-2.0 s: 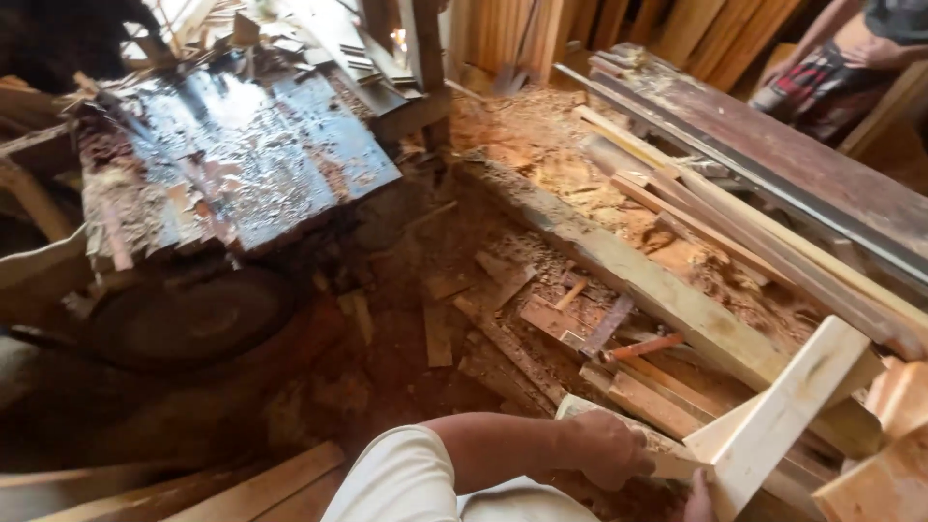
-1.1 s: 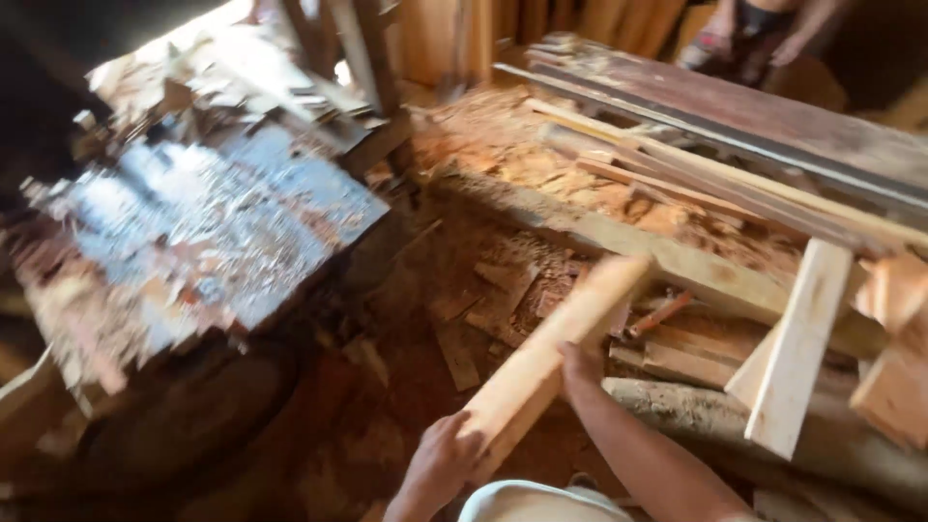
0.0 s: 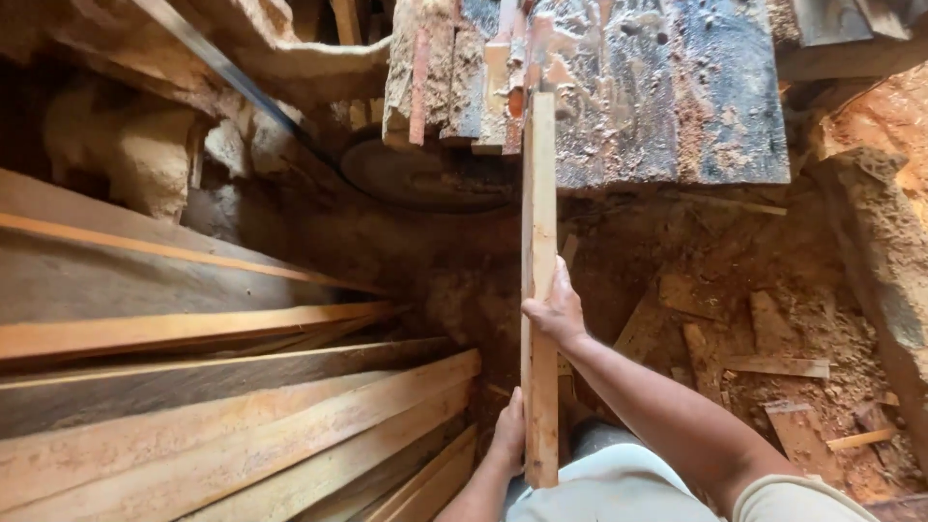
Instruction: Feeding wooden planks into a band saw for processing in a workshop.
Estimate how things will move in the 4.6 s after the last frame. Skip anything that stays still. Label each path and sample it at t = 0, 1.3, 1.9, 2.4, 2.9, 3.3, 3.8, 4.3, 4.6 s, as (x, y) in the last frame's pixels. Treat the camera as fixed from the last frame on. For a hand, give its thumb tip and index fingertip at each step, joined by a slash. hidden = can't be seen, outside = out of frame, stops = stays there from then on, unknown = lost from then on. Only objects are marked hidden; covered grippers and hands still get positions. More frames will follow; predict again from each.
thick grooved wooden plank: (541, 283) (530, 254) (532, 243) (529, 242) (532, 243) (533, 240) (538, 235) (539, 286) (556, 296)
left hand: (517, 386)/(545, 403) (508, 360)/(531, 383) (509, 350)/(534, 373) (507, 343)/(533, 368) (507, 341)/(533, 364) (509, 337)/(534, 363) (516, 330)/(541, 356) (504, 381)/(525, 396) (520, 415)/(513, 423)
right hand: (530, 303)/(557, 253) (515, 279)/(548, 221) (515, 267)/(549, 209) (516, 263)/(549, 206) (518, 258)/(549, 201) (519, 253)/(549, 197) (524, 246)/(555, 189) (541, 297)/(567, 265) (594, 276)/(581, 288)

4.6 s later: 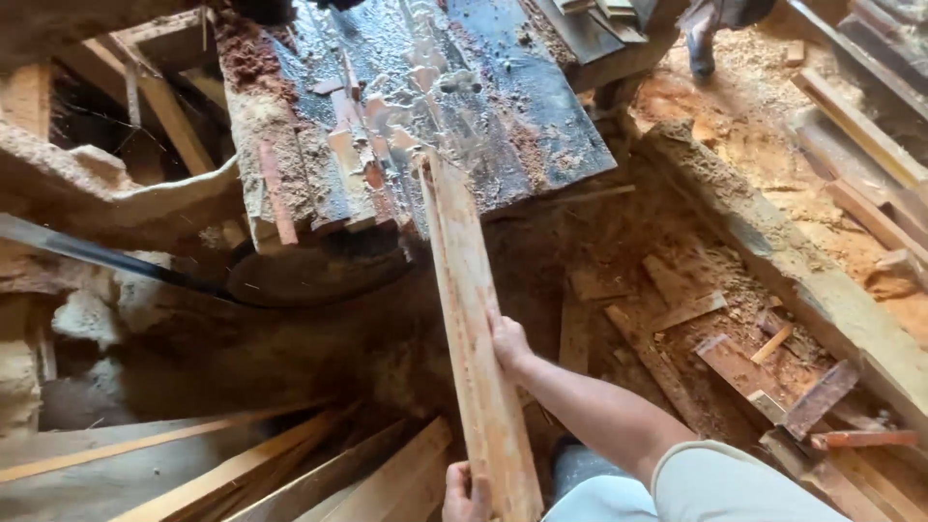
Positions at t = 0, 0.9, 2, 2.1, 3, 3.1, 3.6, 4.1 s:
thick grooved wooden plank: (476, 334) (440, 317) (432, 292) (432, 290) (452, 345) (455, 373) outside (468, 320)
left hand: (485, 464)/(483, 475) (455, 407)/(488, 422) (445, 376)/(478, 392) (445, 374)/(478, 391) (446, 434)/(480, 446) (434, 473)/(429, 514) outside (452, 488)/(455, 498)
right hand: (502, 302)/(498, 316) (413, 329)/(437, 269) (413, 300)/(427, 243) (413, 299)/(429, 242) (442, 345)/(452, 297) (467, 379)/(467, 334) (394, 511)/(393, 474) (463, 318)/(479, 307)

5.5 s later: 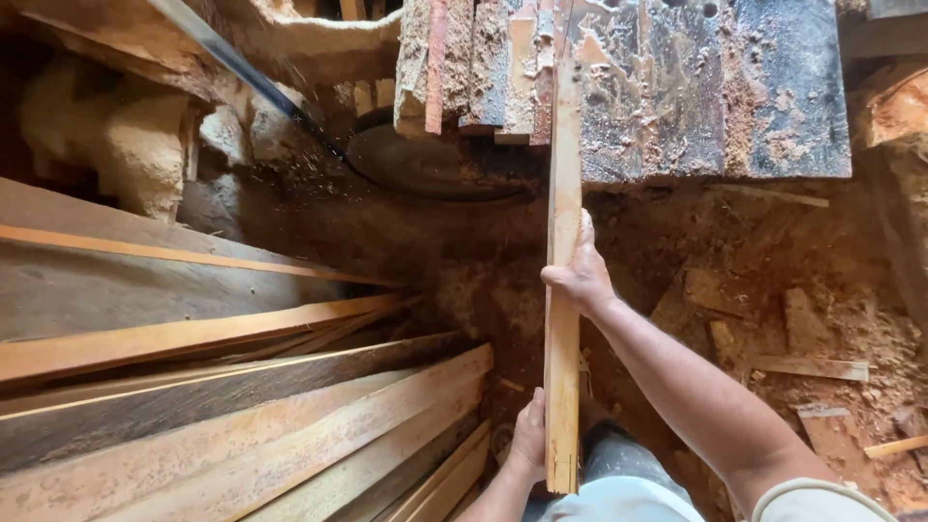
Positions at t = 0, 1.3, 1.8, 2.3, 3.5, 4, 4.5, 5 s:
thick grooved wooden plank: (563, 268) (562, 251) (564, 255) (564, 253) (573, 315) (584, 297) (566, 278) (566, 255)
left hand: (539, 389)/(561, 410) (539, 365)/(558, 387) (540, 361)/(560, 387) (542, 357)/(562, 386) (524, 424)/(548, 437) (548, 419)/(564, 424) (542, 377)/(567, 399) (542, 352)/(564, 380)
right hand: (549, 271)/(586, 207) (551, 247)/(585, 182) (552, 242)/(585, 179) (552, 239)/(584, 176) (580, 301)/(612, 266) (580, 269)/(561, 275) (571, 247)/(574, 219) (548, 250)/(585, 195)

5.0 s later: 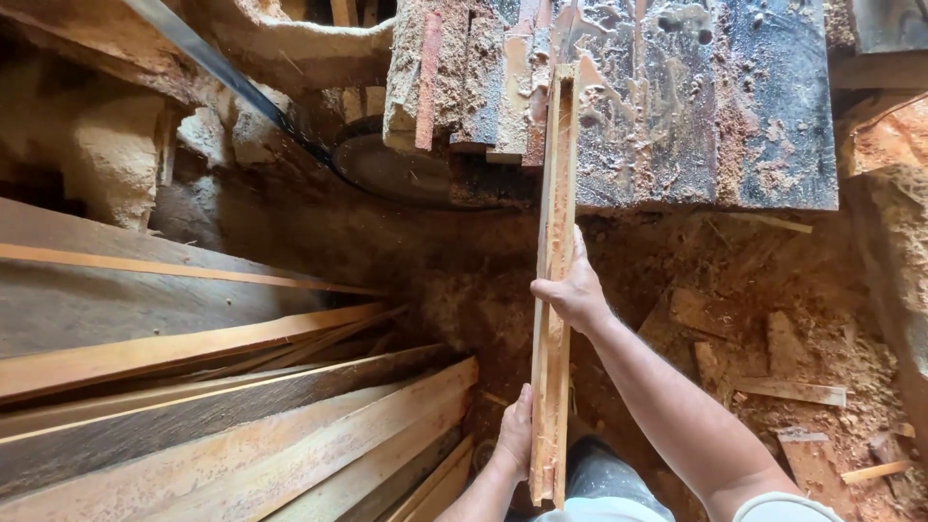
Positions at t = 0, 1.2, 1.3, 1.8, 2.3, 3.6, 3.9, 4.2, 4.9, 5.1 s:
thick grooved wooden plank: (555, 283) (559, 270) (558, 271) (534, 360) outside outside outside outside hidden hidden
left hand: (528, 383)/(551, 412) (532, 362)/(557, 390) (531, 362)/(556, 390) (491, 471)/(493, 460) outside outside unknown
right hand: (538, 282)/(577, 225) (541, 261)/(583, 202) (542, 261)/(582, 202) (547, 398)/(579, 342) outside outside outside outside outside outside

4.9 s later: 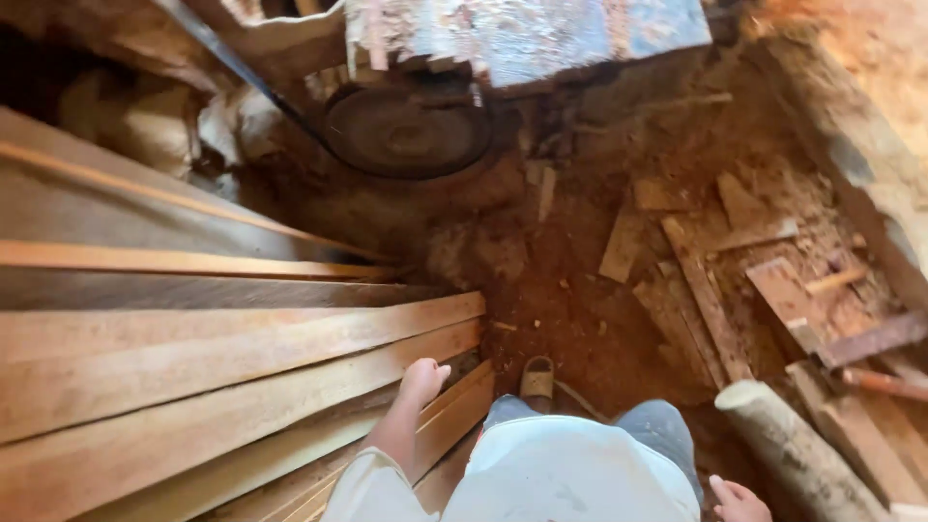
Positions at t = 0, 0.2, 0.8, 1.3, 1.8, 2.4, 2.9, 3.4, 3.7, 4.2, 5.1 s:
thin reddish wood strip: (376, 32) (376, 32) (376, 32) (373, 28) (386, 14) (427, 8) (429, 23) (434, 23) (433, 18) (441, 26) (435, 19)
left hand: (447, 368)/(438, 380) (443, 383)/(447, 384) (438, 213)/(439, 218) (382, 67)/(377, 68) (385, 38)/(384, 43) (426, 34)/(424, 41) (429, 47)/(429, 54) (433, 46)/(430, 52) (429, 40)/(426, 44) (442, 41)/(435, 39) (436, 51)/(434, 34)
right hand: (712, 478)/(717, 489) (717, 411)/(723, 419) (697, 239)/(707, 248) (569, 179)/(582, 183) (515, 157)/(525, 154) (462, 68)/(477, 44) (456, 68)/(477, 47) (466, 74)/(481, 52) (458, 75)/(477, 54) (459, 78)/(477, 55) (461, 75)/(478, 47)

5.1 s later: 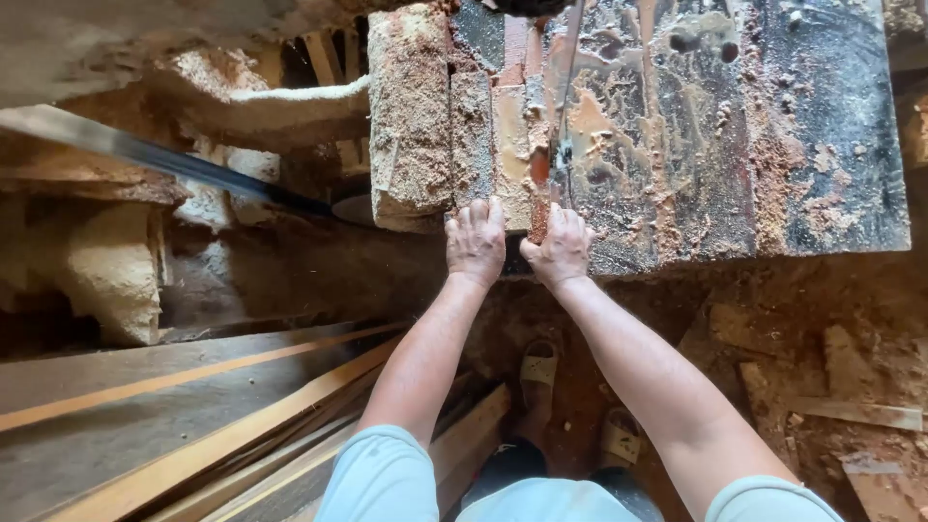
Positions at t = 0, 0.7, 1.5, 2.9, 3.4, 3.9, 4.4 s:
left hand: (496, 224)/(494, 200) (495, 225)/(495, 203) (469, 500)/(464, 507) outside outside outside outside
right hand: (525, 242)/(553, 205) (527, 239)/(553, 202) (680, 484)/(679, 461) outside unknown

